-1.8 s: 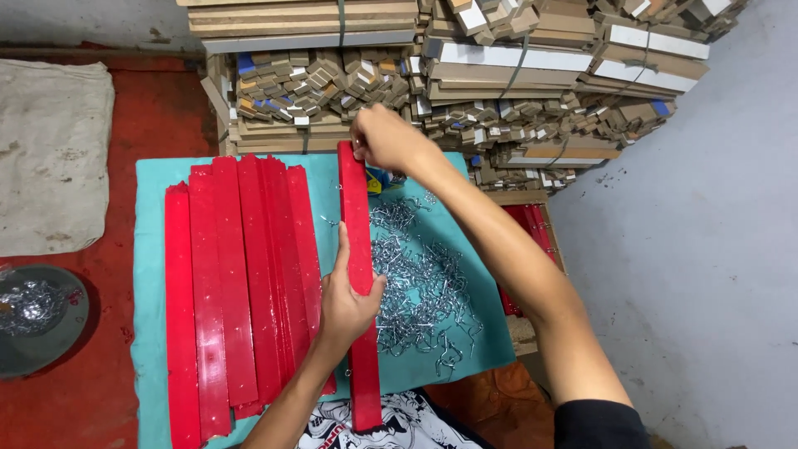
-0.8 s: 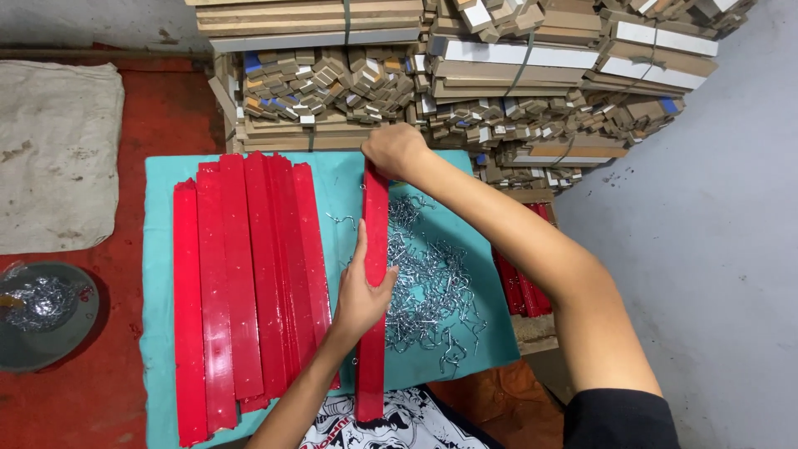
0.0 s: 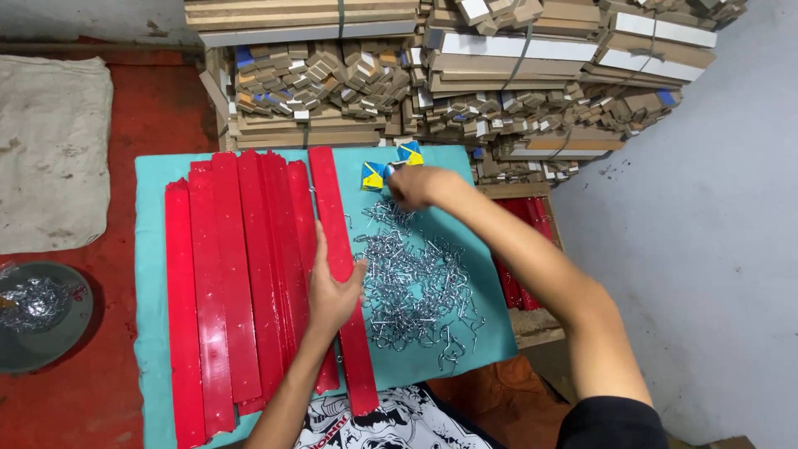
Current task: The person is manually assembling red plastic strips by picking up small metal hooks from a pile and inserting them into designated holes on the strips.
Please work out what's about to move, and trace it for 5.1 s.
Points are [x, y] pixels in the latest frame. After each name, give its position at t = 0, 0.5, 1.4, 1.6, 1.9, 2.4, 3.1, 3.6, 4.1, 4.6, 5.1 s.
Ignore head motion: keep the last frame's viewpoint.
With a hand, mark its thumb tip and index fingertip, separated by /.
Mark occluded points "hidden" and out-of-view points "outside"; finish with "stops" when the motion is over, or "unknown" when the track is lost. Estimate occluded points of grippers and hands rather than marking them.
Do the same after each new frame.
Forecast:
red plastic strip: [343, 279] [341, 278] [342, 280] [341, 279] [343, 276] [357, 277] [359, 278] [358, 279] [358, 281] [346, 280] [346, 278]
small metal hook: hidden hidden [437, 217] [434, 218] [431, 214] [395, 151] [362, 142] [360, 142] [355, 148] [334, 156] [335, 152]
left hand: [364, 260]/[318, 220] [364, 262]/[316, 218] [365, 263]/[316, 220] [366, 263]/[317, 222] [363, 262]/[315, 219] [378, 266]/[337, 221] [377, 273]/[341, 227] [384, 275]/[343, 223] [382, 279]/[342, 226] [369, 271]/[326, 223] [371, 270]/[326, 221]
right hand: [404, 207]/[407, 203] [419, 227]/[412, 223] [438, 220]/[436, 218] [430, 221]/[430, 215] [425, 220]/[424, 206] [389, 156]/[399, 141] [362, 135]/[369, 119] [359, 135]/[367, 120] [350, 149]/[359, 138] [408, 197]/[401, 184] [397, 239]/[391, 228]

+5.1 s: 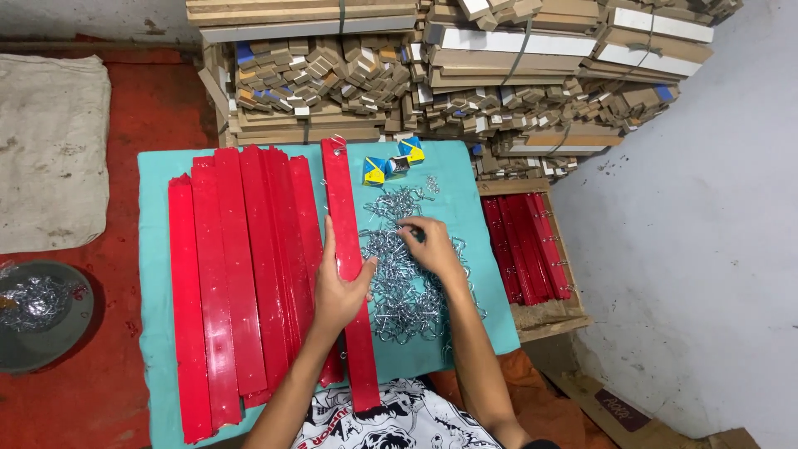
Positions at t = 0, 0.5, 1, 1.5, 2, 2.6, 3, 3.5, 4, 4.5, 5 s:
small metal hook: hidden [402, 230] [416, 209] [416, 207] [418, 204] [419, 204] [416, 210] [418, 207] [425, 202] [423, 202] [420, 193]
right hand: [399, 234]/[393, 224] [401, 234]/[396, 226] [412, 209]/[413, 199] [411, 211]/[421, 197] [419, 209]/[418, 196] [419, 205]/[417, 203] [409, 222]/[411, 194] [415, 216]/[418, 191] [425, 207]/[420, 189] [425, 205]/[420, 193] [424, 194]/[420, 187]

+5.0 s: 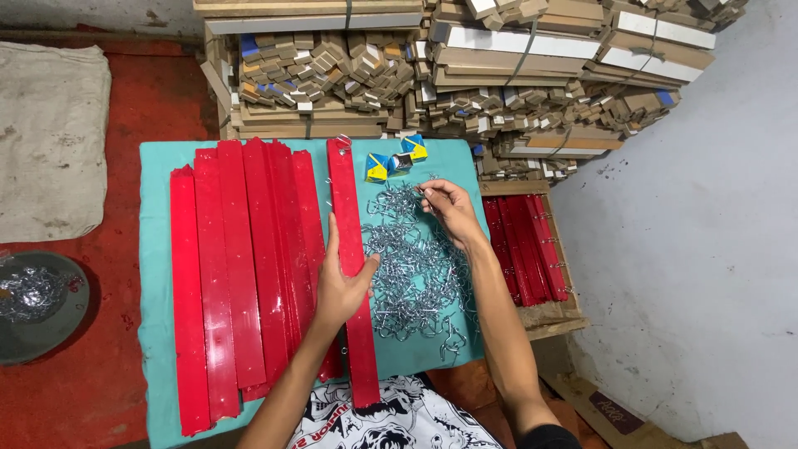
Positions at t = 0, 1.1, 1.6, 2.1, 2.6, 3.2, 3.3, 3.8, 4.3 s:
small metal hook: [343, 146] [354, 147] [353, 149] [353, 148] [357, 150] [354, 149] [355, 148] [362, 146] [352, 144]
small metal hook: [423, 190] [372, 180] [368, 184] [367, 184] [364, 187] [353, 196] [354, 196] [364, 194] [355, 193]
left hand: [375, 262]/[331, 217] [383, 264]/[341, 216] [382, 264]/[341, 216] [382, 263]/[341, 215] [384, 266]/[342, 217] [385, 274]/[339, 217] [386, 272]/[342, 216] [387, 262]/[346, 211] [381, 263]/[340, 213]
right hand: [427, 191]/[423, 183] [375, 174]/[371, 168] [369, 180]/[368, 172] [370, 178]/[369, 173] [361, 188]/[359, 173] [349, 198]/[352, 189] [350, 197]/[353, 188] [416, 202]/[420, 190] [411, 222]/[415, 208]

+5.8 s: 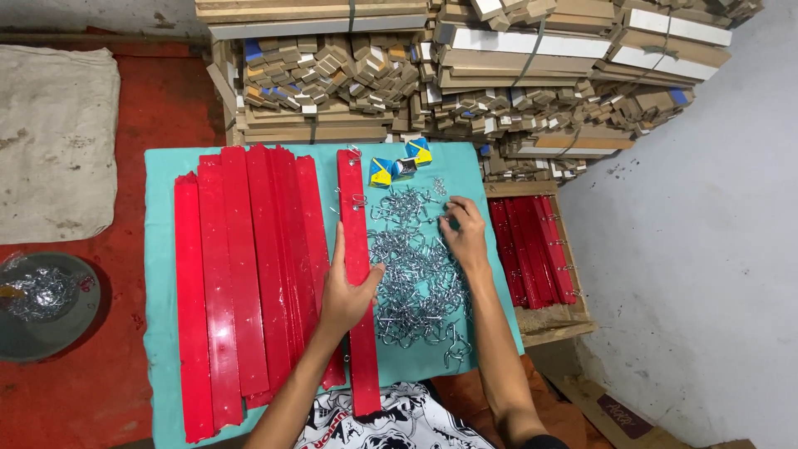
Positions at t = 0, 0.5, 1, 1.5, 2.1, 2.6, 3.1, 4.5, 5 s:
red plastic strip: [358, 281] [358, 280] [356, 280] [357, 278] [368, 272] [369, 276] [370, 279] [348, 249] [359, 173]
small metal hook: [353, 157] [352, 158] [348, 158] [348, 152] [371, 142] [372, 144] [376, 147] [342, 112] [363, 49]
small metal hook: [357, 203] [357, 204] [353, 203] [355, 201] [373, 195] [372, 197] [376, 199] [348, 169] [363, 107]
small metal hook: hidden hidden hidden [426, 212] [407, 230] [388, 243] [392, 244] [353, 235] [362, 170]
left hand: [382, 272]/[343, 225] [383, 269]/[344, 223] [379, 269]/[340, 223] [379, 271]/[340, 223] [380, 282]/[355, 241] [379, 287]/[354, 244] [380, 289]/[357, 247] [368, 266]/[331, 218] [370, 274]/[342, 235]
right hand: [440, 217]/[445, 215] [455, 216]/[457, 211] [438, 214]/[438, 213] [426, 216]/[423, 215] [405, 231]/[407, 229] [391, 237]/[395, 238] [394, 239]/[399, 239] [351, 242]/[359, 204] [363, 176]/[372, 151]

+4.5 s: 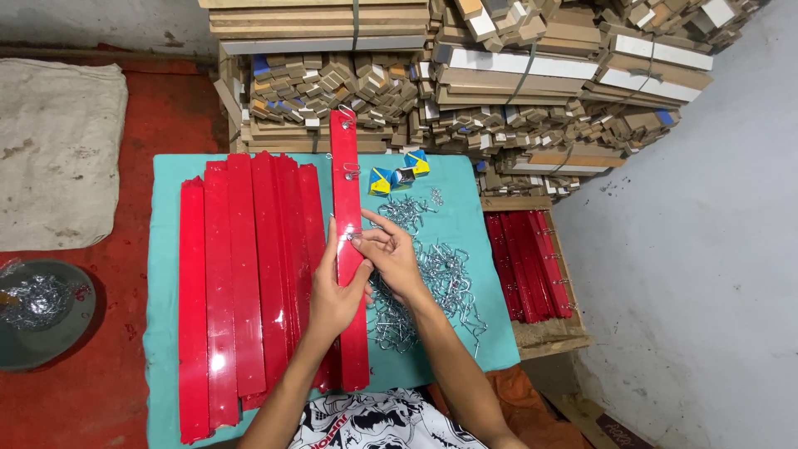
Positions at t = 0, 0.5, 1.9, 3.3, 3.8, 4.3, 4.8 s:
red plastic strip: [349, 249] [361, 177] [313, 174] [338, 179] stops
small metal hook: [347, 118] [368, 62] [299, 57] [333, 66] stops
small metal hook: [350, 172] [366, 115] [308, 110] [338, 114] stops
small metal hook: [354, 237] [364, 175] [314, 169] [340, 170] stops
small metal hook: hidden hidden [368, 209] [366, 220] [353, 219] stops
left hand: [368, 266]/[333, 219] [369, 273]/[343, 237] [340, 266]/[307, 235] [358, 267]/[325, 233] stops
right hand: [352, 243]/[360, 208] [364, 181]/[374, 158] [370, 216]/[363, 207] [365, 219]/[376, 216] [354, 220]/[361, 206] [351, 223]/[357, 213] [352, 224]/[358, 215]

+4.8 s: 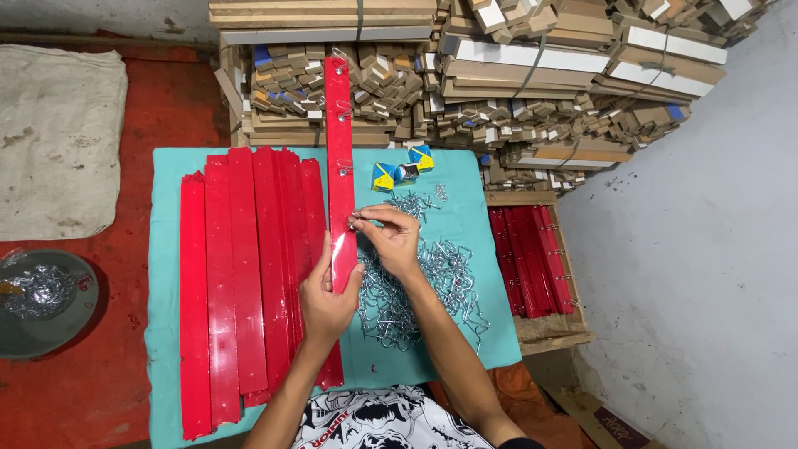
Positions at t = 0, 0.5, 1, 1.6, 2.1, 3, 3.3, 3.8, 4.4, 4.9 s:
red plastic strip: [340, 177] [341, 171] [326, 166] [328, 168] [326, 168] [338, 157] [339, 154] [339, 155] [338, 158] [336, 161]
small metal hook: [339, 62] [343, 55] [320, 42] [324, 44] [322, 44] [338, 33] [340, 31] [339, 33] [337, 39] [333, 44]
small metal hook: [343, 112] [344, 106] [325, 98] [328, 98] [327, 98] [340, 84] [341, 82] [341, 83] [340, 87] [337, 90]
small metal hook: [344, 168] [346, 165] [329, 158] [331, 157] [329, 155] [341, 142] stops
small metal hook: [353, 222] [347, 229] [335, 224] [336, 223] [332, 219] [344, 205] stops
small metal hook: hidden hidden hidden hidden [418, 228] [384, 227] [371, 238] [363, 245] [357, 247] [350, 252]
left hand: [362, 269]/[331, 235] [368, 271]/[330, 231] [334, 260]/[318, 229] [321, 258]/[318, 229] [323, 255]/[317, 226] [331, 241]/[326, 213] stops
right hand: [355, 222]/[361, 213] [346, 231]/[349, 229] [408, 225]/[408, 217] [416, 222]/[414, 221] [419, 236]/[416, 226] [385, 231]/[385, 211] [377, 235]/[367, 228] [359, 251]/[362, 228] [357, 250]/[358, 222] [347, 257]/[346, 235]

